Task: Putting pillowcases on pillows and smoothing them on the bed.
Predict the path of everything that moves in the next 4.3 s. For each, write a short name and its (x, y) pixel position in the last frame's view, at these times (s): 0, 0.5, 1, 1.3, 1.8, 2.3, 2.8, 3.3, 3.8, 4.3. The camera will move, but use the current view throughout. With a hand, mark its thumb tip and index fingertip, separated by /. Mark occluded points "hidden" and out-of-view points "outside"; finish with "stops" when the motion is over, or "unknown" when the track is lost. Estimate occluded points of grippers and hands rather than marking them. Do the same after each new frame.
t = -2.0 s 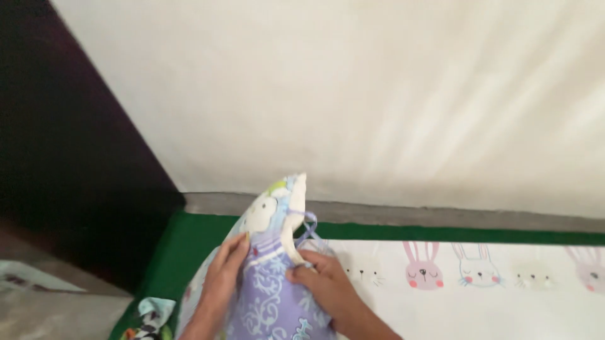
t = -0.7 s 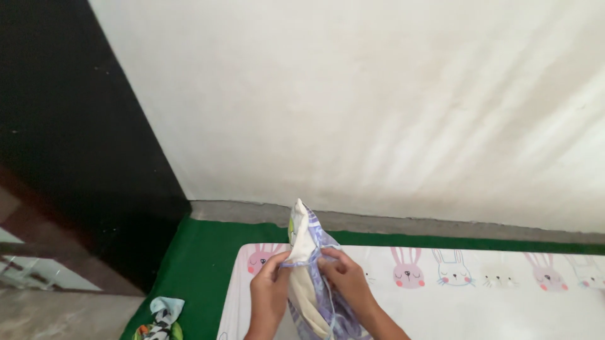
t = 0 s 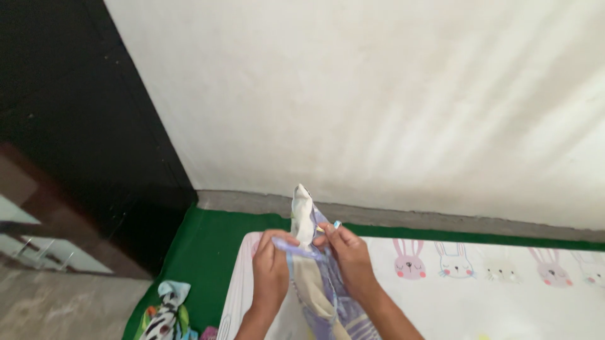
pillow in purple patterned pillowcase: (317, 288) (332, 293) (330, 285) (332, 283) (332, 279) (337, 274) (334, 274) stops
left hand: (279, 239)/(292, 241) (313, 192)/(313, 206) (329, 180)/(334, 196) (338, 191)/(344, 197) (338, 224)/(333, 211) (334, 215)/(333, 215) (319, 218)/(320, 214) (329, 225)/(323, 212) (324, 221)/(320, 222) (310, 213)/(312, 221)
right hand: (331, 230)/(319, 229) (319, 256)/(316, 250) (321, 252)/(313, 245) (323, 233)/(319, 226) (327, 208)/(328, 208) (335, 201)/(335, 198) (332, 228)/(333, 221) (329, 211)/(328, 220) (328, 212)/(327, 219) (327, 219)/(327, 217)

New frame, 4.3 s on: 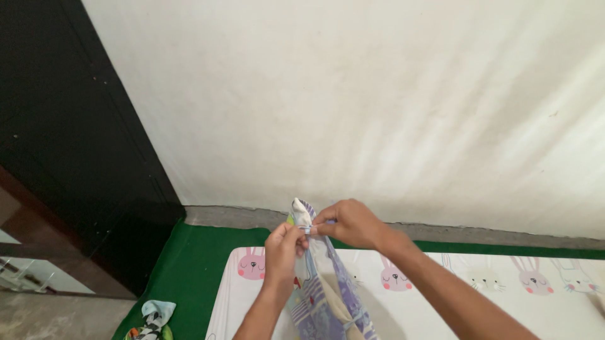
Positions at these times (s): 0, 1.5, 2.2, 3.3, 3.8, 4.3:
pillow in purple patterned pillowcase: (323, 291) (327, 290) (333, 289) (332, 294) (334, 297) (340, 296)
left hand: (298, 228)/(300, 237) (294, 244)/(298, 247) (308, 234)/(317, 239) (303, 239)/(310, 246) (304, 265)/(300, 280) (314, 249)/(322, 253)
right hand: (314, 232)/(315, 231) (336, 217)/(341, 218) (350, 228)/(359, 226) (332, 232)/(329, 243) stops

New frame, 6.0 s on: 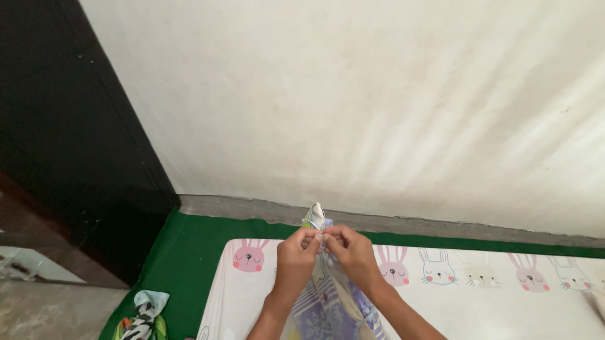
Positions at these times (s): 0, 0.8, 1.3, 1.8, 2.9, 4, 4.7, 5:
pillow in purple patterned pillowcase: (328, 295) (331, 297) (331, 294) (337, 295) (338, 295) (348, 281) (344, 286) (356, 295)
left hand: (321, 237)/(323, 235) (316, 238)/(318, 236) (319, 245)/(319, 239) (314, 242)/(315, 239) (299, 233)/(299, 234) (370, 301)/(367, 298) (310, 280)/(316, 280) (352, 253)/(356, 257)
right hand: (328, 238)/(324, 234) (327, 245)/(326, 250) (327, 241)/(324, 246) (333, 238)/(328, 236) (377, 274)/(380, 308) (380, 268)/(375, 275) (400, 257)/(392, 259) (385, 267)/(376, 269)

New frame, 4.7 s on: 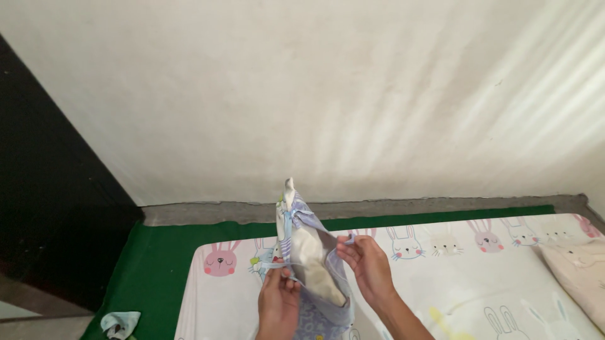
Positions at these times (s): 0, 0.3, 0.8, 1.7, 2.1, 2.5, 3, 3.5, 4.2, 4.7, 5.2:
pillow in purple patterned pillowcase: (307, 269) (317, 276) (318, 269) (337, 262) (337, 262) (336, 260) (321, 261) (322, 259) (327, 262) (330, 268) (330, 272)
left hand: (275, 265)/(281, 265) (311, 235)/(316, 240) (337, 231)/(340, 234) (339, 231)/(340, 239) (336, 229)/(340, 238) (333, 224)/(337, 233) (337, 216)/(338, 224) (347, 234)/(352, 228) (337, 240)/(334, 240) (335, 235)/(334, 230) (329, 234)/(335, 224)
right hand: (361, 238)/(353, 240) (347, 248)/(339, 251) (349, 251)/(344, 244) (393, 234)/(390, 216) (385, 242)/(379, 239) (376, 218)/(375, 223) (367, 216)/(363, 217) (353, 233)/(353, 231) (356, 225)/(358, 226) (345, 246)/(350, 248) (347, 228)/(348, 237)

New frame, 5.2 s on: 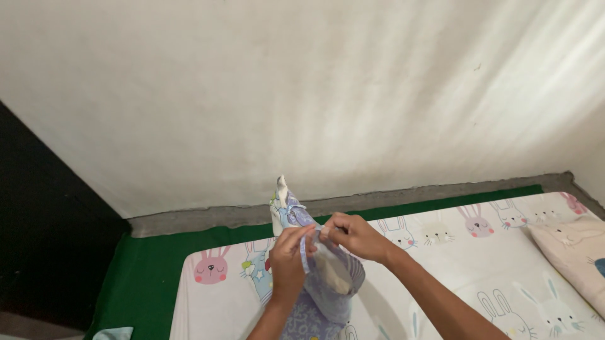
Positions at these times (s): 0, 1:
left hand: (308, 237)/(313, 227) (310, 225)/(310, 232)
right hand: (326, 230)/(328, 239) (318, 238)/(315, 234)

